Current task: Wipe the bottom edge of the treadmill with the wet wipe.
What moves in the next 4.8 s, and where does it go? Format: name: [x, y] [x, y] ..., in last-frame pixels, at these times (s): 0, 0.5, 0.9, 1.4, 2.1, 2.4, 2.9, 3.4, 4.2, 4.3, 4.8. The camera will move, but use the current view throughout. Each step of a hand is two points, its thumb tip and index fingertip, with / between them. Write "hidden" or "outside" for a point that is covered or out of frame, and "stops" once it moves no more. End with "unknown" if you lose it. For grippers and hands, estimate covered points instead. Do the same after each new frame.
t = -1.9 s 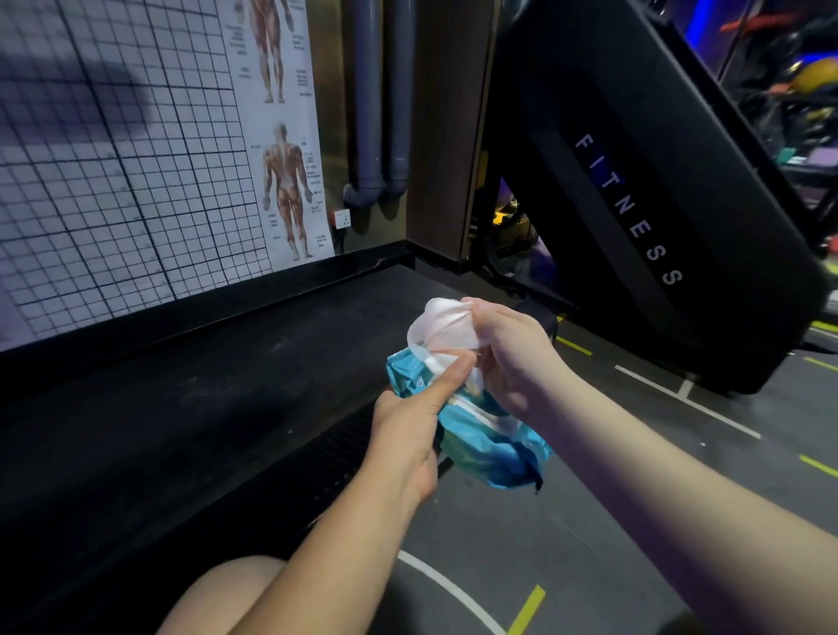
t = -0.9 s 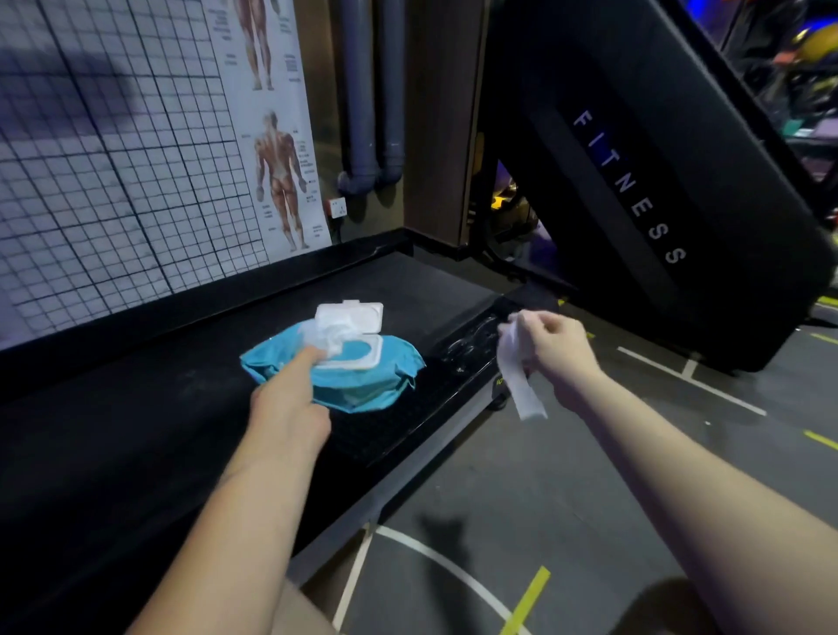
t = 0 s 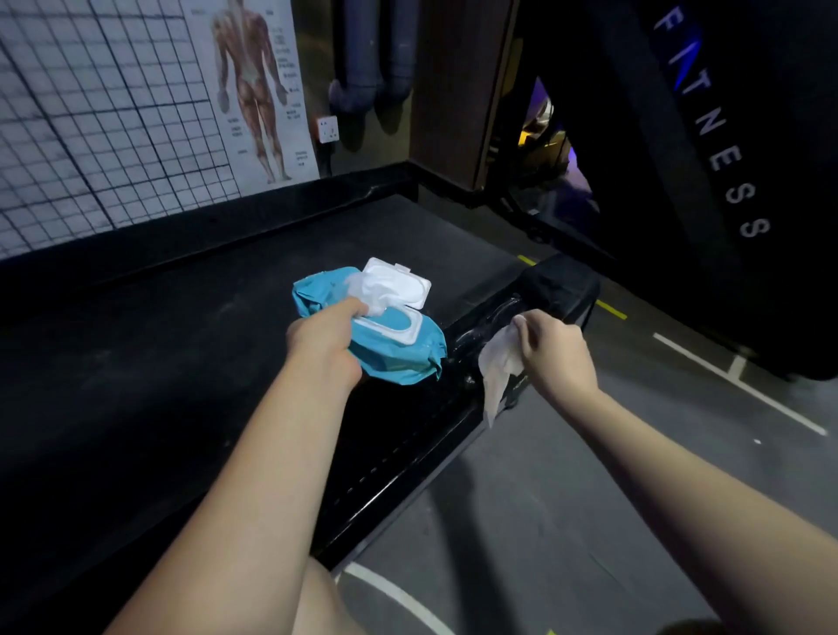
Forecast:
blue wet wipe pack: [373, 327] [378, 328] [366, 332] [365, 340] [358, 341] [374, 333] [387, 281] [409, 317] [400, 318] stops
white wet wipe: [499, 365] [470, 367] [453, 355] [458, 359] [495, 345] [476, 367] [512, 340] [508, 334] [526, 319] [528, 314] [509, 290]
left hand: [372, 309]/[352, 302] [380, 312]/[361, 307] [368, 314]/[350, 310] [365, 323]/[348, 319] [358, 330]/[342, 323] [375, 324]/[357, 316] [379, 281]/[378, 270] [398, 317]/[396, 306] [386, 318]/[392, 309] stops
right hand: [522, 316]/[518, 328] [463, 377]/[470, 383] [452, 373]/[446, 357] [454, 386]/[452, 358] [491, 364]/[484, 347] [483, 388]/[471, 370] [506, 355]/[499, 357] [503, 352]/[498, 338] [525, 339]/[517, 321] [527, 330]/[521, 314] [510, 303]/[502, 288]

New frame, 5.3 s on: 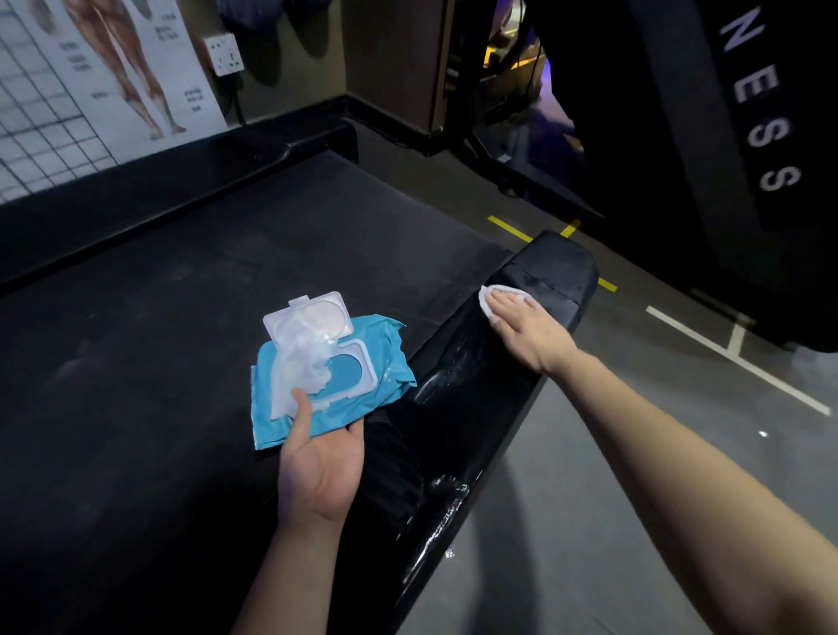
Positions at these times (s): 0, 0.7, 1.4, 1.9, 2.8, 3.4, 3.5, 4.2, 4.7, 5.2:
blue wet wipe pack: [330, 377] [295, 370] [295, 375] [297, 374] [292, 375] [292, 375] [292, 375] [293, 374] [298, 375] [291, 378]
white wet wipe: [499, 299] [453, 362] [434, 368] [452, 322] [424, 355] [502, 371] [482, 366] [476, 387] [491, 343] [421, 440]
left hand: [307, 386]/[313, 358] [270, 384]/[278, 363] [271, 385]/[278, 367] [274, 383]/[281, 366] [270, 388]/[277, 372] [270, 387]/[275, 373] [271, 387]/[277, 373] [273, 387]/[277, 373] [275, 386]/[281, 369] [270, 388]/[275, 373]
right hand: [497, 316]/[490, 296] [461, 380]/[451, 376] [436, 390]/[420, 362] [446, 336]/[439, 332] [420, 370]/[410, 369] [520, 361]/[504, 344] [504, 374]/[483, 355] [496, 390]/[474, 374] [506, 323]/[491, 312] [440, 442]/[418, 435]

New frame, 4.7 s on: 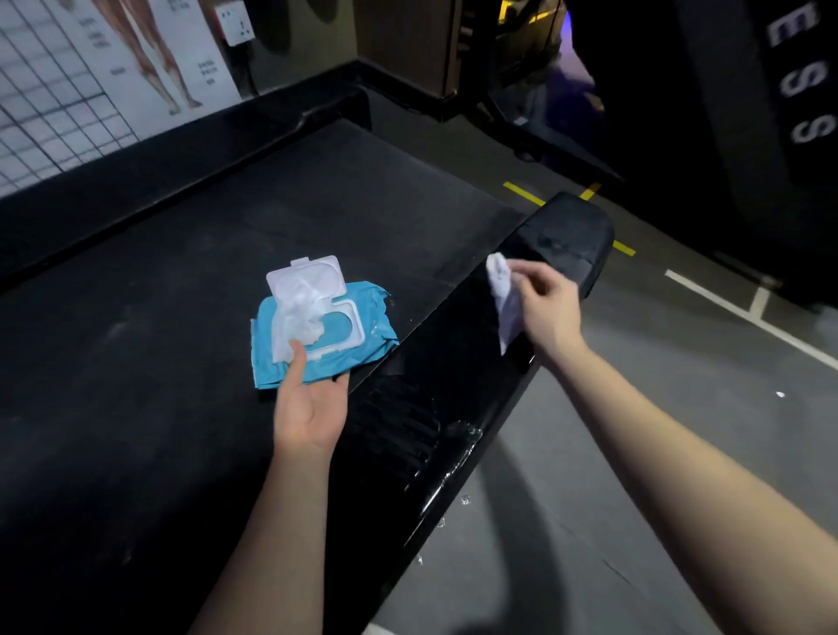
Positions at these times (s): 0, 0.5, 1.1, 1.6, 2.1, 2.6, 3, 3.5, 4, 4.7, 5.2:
blue wet wipe pack: [322, 333] [316, 334] [64, 492] outside hidden hidden hidden hidden hidden hidden hidden
white wet wipe: [504, 300] [437, 388] [348, 546] outside outside outside outside outside hidden outside outside
left hand: [302, 341]/[307, 327] [298, 342]/[301, 330] outside/[16, 467] outside unknown
right hand: [519, 280]/[504, 269] [456, 389]/[435, 383] [379, 563]/[333, 553] outside outside outside outside outside unknown

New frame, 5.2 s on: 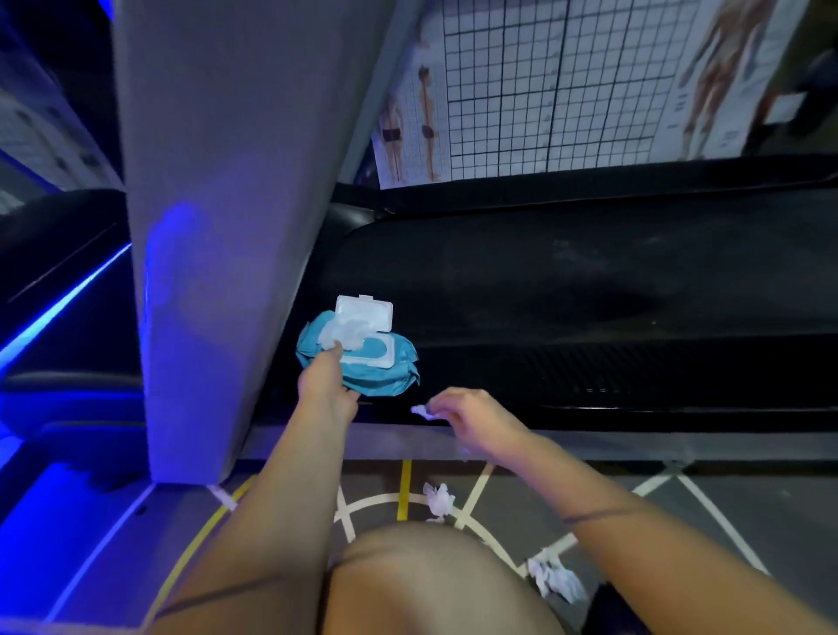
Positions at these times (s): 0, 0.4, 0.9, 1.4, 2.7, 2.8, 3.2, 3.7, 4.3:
blue wet wipe pack: [359, 354] [411, 336] [481, 381] [464, 419] [341, 509] [321, 516] [260, 557] stops
white wet wipe: [426, 412] [629, 418] [650, 492] [600, 470] [484, 615] hidden hidden hidden hidden
bunch of crumpled white wipes: [491, 539] [491, 539] [491, 539] [491, 539] [491, 539] [408, 610] [365, 605] [333, 598] [331, 628]
left hand: [349, 342]/[347, 341] [393, 321]/[394, 319] [479, 359]/[485, 347] [505, 424]/[494, 396] [333, 486]/[334, 482] [314, 493]/[312, 486] [252, 533]/[250, 527] stops
right hand: [452, 418]/[435, 413] [641, 403]/[613, 405] [662, 464]/[646, 466] [606, 481]/[597, 477] outside outside/[467, 613] outside [388, 600]/[387, 586] outside

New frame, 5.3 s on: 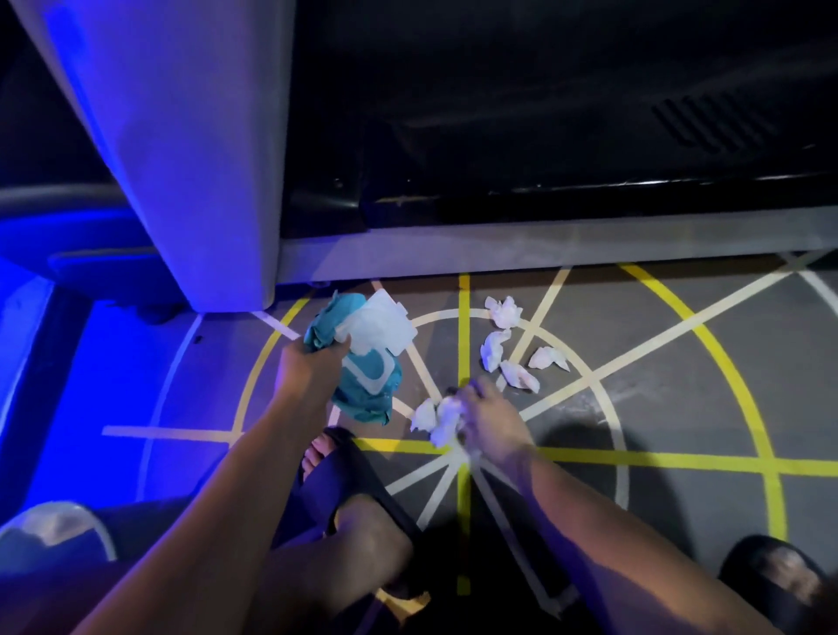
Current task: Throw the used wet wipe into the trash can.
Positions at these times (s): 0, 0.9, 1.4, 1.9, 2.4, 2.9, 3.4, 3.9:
blue wet wipe pack: [360, 356] [345, 346] [343, 353] [356, 350] [356, 364] [367, 379] [372, 346] hidden
bunch of crumpled white wipes: [465, 403] [506, 373] [462, 426] [531, 421] [540, 439] [545, 432] [611, 311] outside
left hand: [348, 339]/[339, 331] [331, 329]/[323, 326] [328, 338]/[317, 332] [340, 331]/[333, 328] [344, 345]/[335, 340] [355, 361]/[349, 354] [355, 317]/[357, 313] unknown
right hand: [456, 410]/[457, 402] [513, 377]/[509, 352] [464, 422]/[458, 404] [535, 413]/[541, 399] [526, 506]/[551, 408] [529, 463]/[531, 437] [598, 276]/[588, 307] outside

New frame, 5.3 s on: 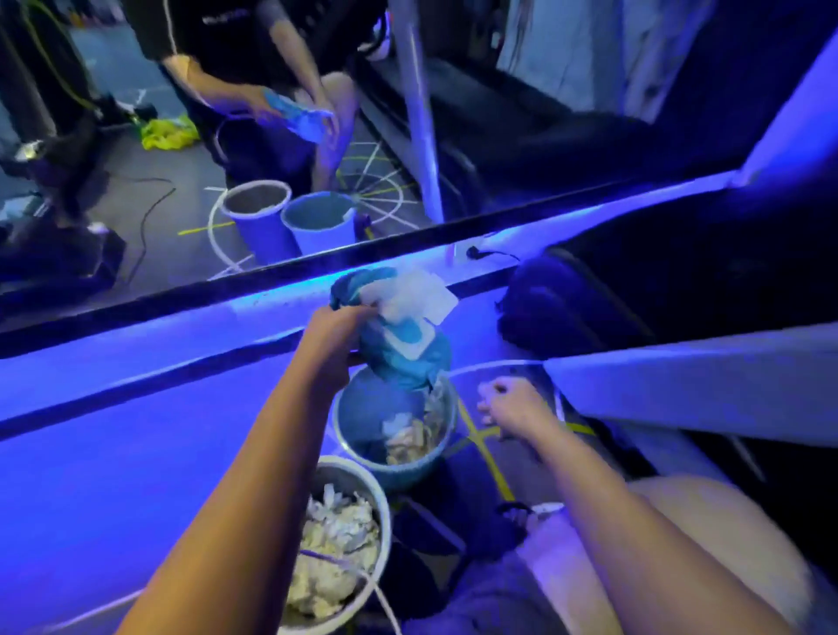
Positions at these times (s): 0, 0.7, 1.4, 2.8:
blue wet wipe pack: [393, 327] outside hidden hidden
left hand: [384, 312]/[381, 308] outside unknown
right hand: [479, 394]/[483, 408] outside unknown

